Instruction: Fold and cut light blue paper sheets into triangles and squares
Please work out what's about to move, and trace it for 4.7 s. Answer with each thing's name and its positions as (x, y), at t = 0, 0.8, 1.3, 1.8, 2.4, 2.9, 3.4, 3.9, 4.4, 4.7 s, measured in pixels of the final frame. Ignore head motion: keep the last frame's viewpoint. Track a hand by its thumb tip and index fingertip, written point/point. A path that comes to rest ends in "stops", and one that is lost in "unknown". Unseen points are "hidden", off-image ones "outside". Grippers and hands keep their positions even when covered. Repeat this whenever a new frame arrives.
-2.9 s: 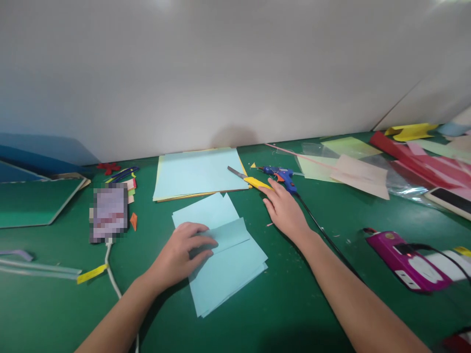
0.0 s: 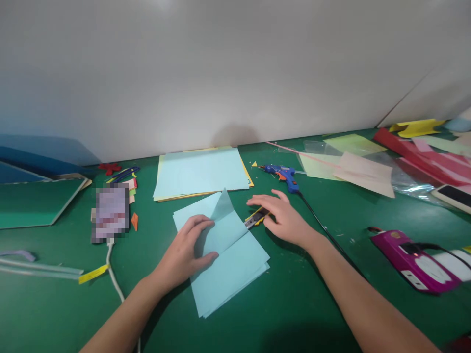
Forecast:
light blue folded paper triangle: (224, 224) (218, 219) stops
left hand: (211, 249)/(215, 225) (209, 242)/(221, 231) (199, 238)/(219, 231) (209, 241)/(218, 231) (209, 240)/(219, 229) (201, 236)/(218, 229) (200, 237)/(219, 231) (205, 237)/(213, 238) (203, 237)/(216, 233) (196, 237)/(216, 233)
right hand: (267, 215)/(244, 207) (262, 214)/(246, 217) (275, 211)/(246, 217) (255, 217)/(242, 218) (252, 218)/(237, 218) (250, 218)/(237, 218) (253, 218)/(240, 219) stops

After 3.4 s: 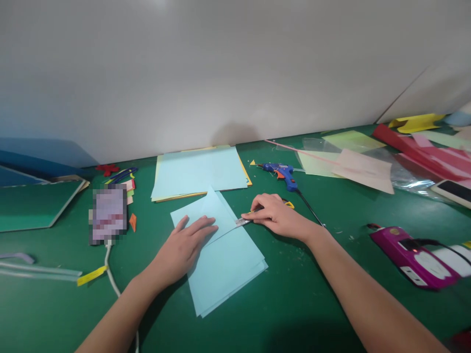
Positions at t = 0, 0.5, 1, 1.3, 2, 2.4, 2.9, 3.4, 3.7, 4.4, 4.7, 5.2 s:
yellow utility knife: (255, 216) (256, 216) (253, 217) (254, 218) (250, 220) (252, 223) (250, 224) (245, 228) (242, 230) (237, 233) (232, 236) (225, 241)
left hand: (198, 237)/(217, 230) (203, 237)/(211, 238) (201, 237)/(214, 232) (194, 237)/(214, 233) (195, 237)/(214, 231) (201, 240)/(209, 237) stops
right hand: (251, 217)/(238, 219) (252, 219)/(237, 219) (251, 219)/(236, 222) (250, 220)/(237, 222) (247, 222)/(234, 227) (247, 223)/(234, 226) (247, 225)/(232, 230) (241, 228)/(227, 231) (239, 230)/(225, 233) (232, 236)/(222, 239) (227, 239)/(217, 242) (220, 244)/(210, 245)

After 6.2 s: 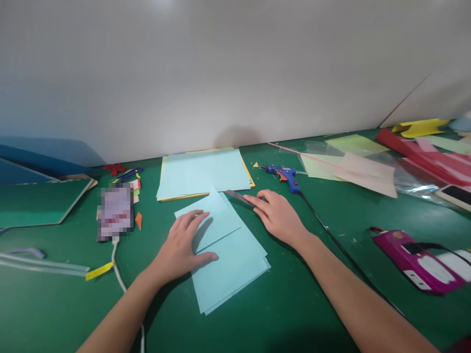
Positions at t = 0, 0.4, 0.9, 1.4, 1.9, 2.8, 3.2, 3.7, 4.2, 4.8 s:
yellow utility knife: (256, 204) (262, 211) (269, 213) (269, 213) (269, 213) (274, 207) (280, 208) stops
light blue folded paper triangle: (217, 220) (220, 219) (216, 219) (214, 211) (245, 174) (250, 181) stops
light blue paper strip: hidden hidden hidden (188, 199) (174, 208) (161, 212) stops
light blue paper sheet: (224, 256) (224, 256) (224, 256) (224, 256) (224, 256) (222, 253) (227, 258) (231, 263) (232, 262) (228, 237)
stack of light blue paper sheets: (228, 278) (228, 278) (228, 278) (228, 278) (228, 278) (229, 277) (234, 284) (239, 294) (240, 296) (238, 306)
left hand: (213, 251)/(209, 216) (207, 238)/(209, 215) (189, 220)/(190, 221) (187, 212)/(185, 213) (174, 219)/(176, 206) (209, 237)/(207, 214) (215, 241)/(199, 211) (214, 242)/(204, 211) (214, 243)/(207, 213) (199, 221)/(191, 208)
right hand: (256, 207)/(244, 198) (243, 217)/(233, 206) (235, 224)/(243, 184) (247, 212)/(244, 203) (262, 197)/(254, 194) (271, 206)/(263, 200) (235, 230)/(229, 212) (235, 233)/(229, 208) (236, 230)/(229, 209) (249, 211)/(246, 196)

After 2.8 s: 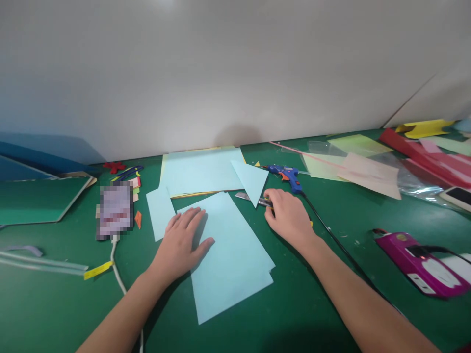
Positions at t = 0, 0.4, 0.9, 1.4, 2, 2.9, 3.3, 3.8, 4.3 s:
light blue paper sheet: (223, 255) (228, 260) (233, 265) (233, 265) (230, 239) (229, 248) (231, 246) (231, 248) (229, 250)
stack of light blue paper sheets: (230, 278) (234, 286) (240, 297) (241, 299) (239, 311) stops
left hand: (209, 237)/(208, 214) (215, 241)/(199, 210) (214, 242)/(204, 211) (214, 243)/(208, 213) (199, 221)/(192, 207) (211, 228)/(200, 218) (217, 234)/(201, 221) (217, 238)/(206, 225) (218, 239)/(207, 226)
right hand: (272, 206)/(264, 200) (236, 231)/(229, 212) (235, 233)/(229, 208) (237, 230)/(230, 209) (250, 211)/(247, 195) (233, 241)/(219, 229) (232, 228)/(225, 225) (228, 233)/(247, 238) (228, 234)/(250, 234)

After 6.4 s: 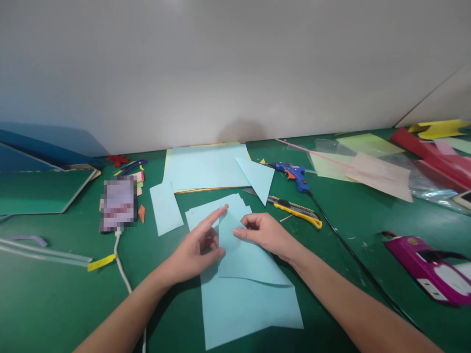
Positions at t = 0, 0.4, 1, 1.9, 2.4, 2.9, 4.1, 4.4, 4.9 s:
light blue paper sheet: (242, 260) (242, 260) (241, 261) (247, 272) (234, 250) (217, 240) (222, 205) (223, 213) (226, 247)
left hand: (224, 250)/(226, 207) (226, 251)/(222, 202) (223, 252)/(229, 210) (222, 256)/(235, 212) (214, 241)/(209, 196) (193, 225)/(192, 189) (193, 210)/(180, 190) (200, 214)/(190, 201) (207, 219)/(202, 203)
right hand: (231, 232)/(244, 236) (230, 235)/(244, 238) (229, 235)/(241, 237) (233, 223)/(229, 227) (235, 226)/(235, 231) (236, 226)/(240, 233) (243, 220)/(242, 214) (248, 216)/(245, 210) (235, 267)/(220, 271)

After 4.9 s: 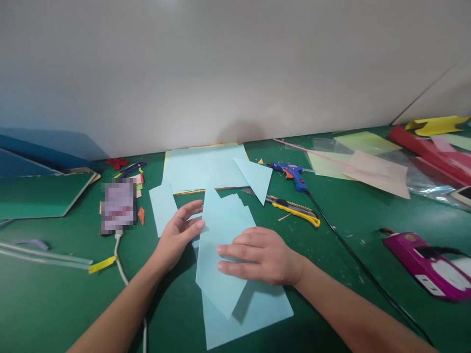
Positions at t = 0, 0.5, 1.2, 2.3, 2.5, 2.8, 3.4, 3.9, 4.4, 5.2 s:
light blue paper sheet: (224, 247) (221, 248) (224, 253) (225, 254) (225, 254) (225, 252) (228, 246) (229, 248) (224, 240) (223, 231)
left hand: (205, 220)/(200, 204) (209, 223)/(208, 216) (212, 230)/(222, 229) (211, 235)/(199, 250) (213, 235)/(204, 248) (215, 234)/(212, 242) (214, 232)/(212, 239) (210, 228)/(204, 245) (212, 232)/(207, 243) (194, 212)/(208, 234)
right hand: (233, 267)/(219, 271) (249, 239)/(233, 241) (249, 233)/(229, 240) (228, 214)/(218, 201) (233, 213)/(210, 206) (224, 209)/(217, 213) (230, 245)/(216, 218) (252, 283)/(228, 239) (248, 243)/(233, 226) (243, 230)/(256, 239)

